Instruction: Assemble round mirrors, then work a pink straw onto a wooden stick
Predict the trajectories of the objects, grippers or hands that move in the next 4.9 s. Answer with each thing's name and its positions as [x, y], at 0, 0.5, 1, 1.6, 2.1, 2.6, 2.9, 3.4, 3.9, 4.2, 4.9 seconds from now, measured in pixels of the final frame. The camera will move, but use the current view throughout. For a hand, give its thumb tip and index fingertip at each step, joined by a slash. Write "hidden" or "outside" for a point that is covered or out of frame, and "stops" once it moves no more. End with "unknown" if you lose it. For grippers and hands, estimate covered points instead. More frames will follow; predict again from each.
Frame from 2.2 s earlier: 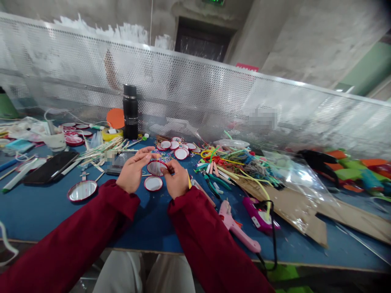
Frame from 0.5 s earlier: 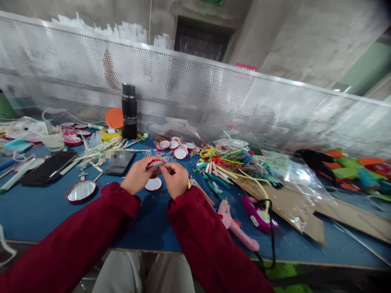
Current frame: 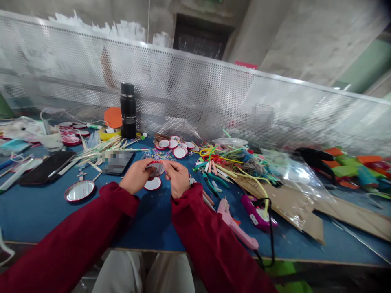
round mirror with red rim: [155, 168] [156, 171] [157, 173] [159, 175] [153, 165] [154, 163] [153, 163] [149, 159] stops
left hand: [157, 169]/[161, 166] [160, 170]/[160, 166] [163, 173]/[161, 169] [165, 175]/[163, 170] unknown
right hand: [164, 161]/[160, 161] [165, 161]/[161, 159] [166, 160]/[161, 162] [165, 161]/[161, 163] [166, 160]/[164, 161] [163, 165]/[159, 164] [160, 167]/[158, 170] [158, 168]/[154, 169] [158, 169]/[157, 169] [158, 169]/[157, 170] [161, 165]/[158, 165]

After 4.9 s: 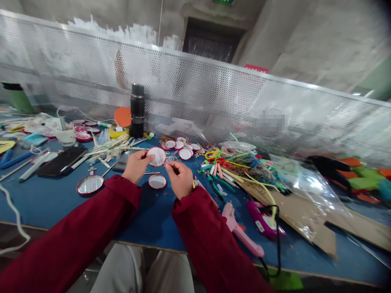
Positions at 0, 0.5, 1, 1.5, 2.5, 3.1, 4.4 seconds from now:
round mirror with red rim: [156, 157] [159, 161] [166, 161] [170, 159] [174, 158] [171, 158] [173, 175]
left hand: [155, 156]/[154, 158] [158, 158]/[157, 163] [160, 158]/[159, 153] [162, 161]/[164, 163] [166, 166]/[165, 168] [160, 156]/[161, 159] [144, 143]/[148, 145]
right hand: [167, 164]/[164, 164] [167, 165]/[165, 163] [171, 164]/[171, 165] [175, 162]/[176, 165] [179, 162]/[180, 162] [176, 161]/[177, 163] [183, 174]/[182, 175]

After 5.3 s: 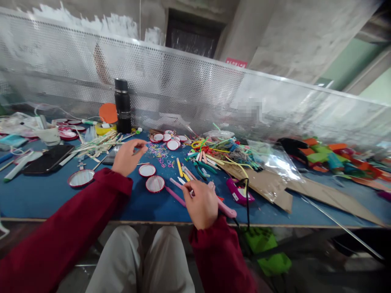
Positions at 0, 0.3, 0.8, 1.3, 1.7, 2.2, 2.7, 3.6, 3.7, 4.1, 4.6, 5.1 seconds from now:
round mirror with red rim: [147, 170] [148, 170] [147, 170] [143, 152] stops
pink pen-like tube: [175, 196] [175, 196] [175, 192] [185, 182] [194, 184] [196, 186] [196, 187] [201, 188] [200, 188] [197, 191] [193, 189] [149, 153]
left hand: [146, 148]/[147, 145] [147, 169]/[148, 169] [142, 174]/[141, 173] [142, 156]/[140, 158] [154, 161]/[158, 161] unknown
right hand: [185, 185]/[185, 189] [180, 196]/[181, 194] [181, 195]/[181, 196] [187, 186]/[188, 184] [190, 188]/[186, 182] [188, 189]/[184, 184] [186, 189]/[184, 183] [186, 189]/[188, 185] [185, 190]/[188, 184] [181, 191]/[183, 187] [178, 189]/[179, 186] [133, 162]/[133, 157]

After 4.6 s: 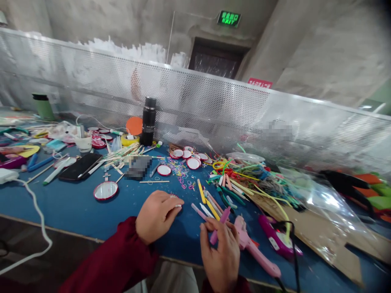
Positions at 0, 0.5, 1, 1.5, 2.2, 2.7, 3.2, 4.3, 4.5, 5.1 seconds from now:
round mirror with red rim: [173, 199] [173, 199] [173, 199] [173, 199] [173, 199] [173, 199] [172, 203] [175, 192] stops
pink pen-like tube: [221, 225] [174, 176] hidden hidden [189, 189] [214, 208] [186, 186] [198, 191] [223, 203] [212, 211]
flat wooden stick: hidden hidden hidden hidden [169, 201] [156, 222] [178, 240] [189, 221] [191, 218] [178, 208]
left hand: [180, 206]/[184, 204] [166, 233]/[167, 234] [162, 232]/[172, 219] unknown
right hand: [203, 224]/[205, 220] [159, 185]/[160, 180] [121, 167]/[122, 162] [117, 160]/[117, 167] [176, 194]/[172, 192] [185, 222]/[198, 208] [168, 211]/[177, 195] [191, 202]/[186, 207] [214, 208]/[206, 212] [197, 211]/[195, 210]

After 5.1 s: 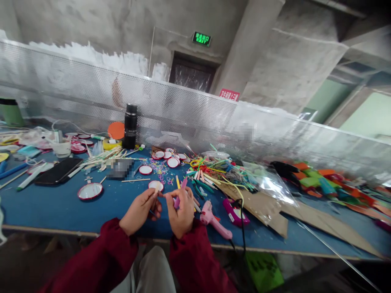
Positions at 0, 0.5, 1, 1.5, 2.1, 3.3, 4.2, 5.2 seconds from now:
pink pen-like tube: [181, 193] [179, 200] [181, 205] [171, 215] [173, 221] stops
flat wooden stick: [155, 195] [153, 201] [151, 203] [157, 203] stops
left hand: [161, 193]/[163, 198] [161, 203]/[158, 205] [158, 204]/[160, 202] [160, 208]/[158, 213] [161, 212]/[157, 218] stops
right hand: [169, 194]/[169, 195] [180, 197]/[177, 188] [177, 199]/[178, 202] [165, 209]/[164, 204] [169, 212]/[168, 215] stops

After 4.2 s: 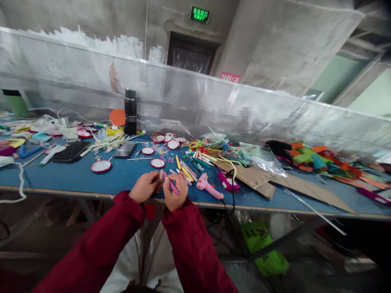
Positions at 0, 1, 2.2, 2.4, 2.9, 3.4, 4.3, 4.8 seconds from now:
pink pen-like tube: [172, 186] [172, 185] [174, 180] [175, 179] [180, 179] [179, 179] [177, 177] [176, 178]
right hand: [168, 178]/[168, 180] [168, 178]/[168, 180] [169, 177]/[166, 172] [165, 177]/[168, 172] [169, 175]/[174, 172] [167, 176]/[172, 172] [166, 176]/[171, 170] [165, 177]/[169, 170]

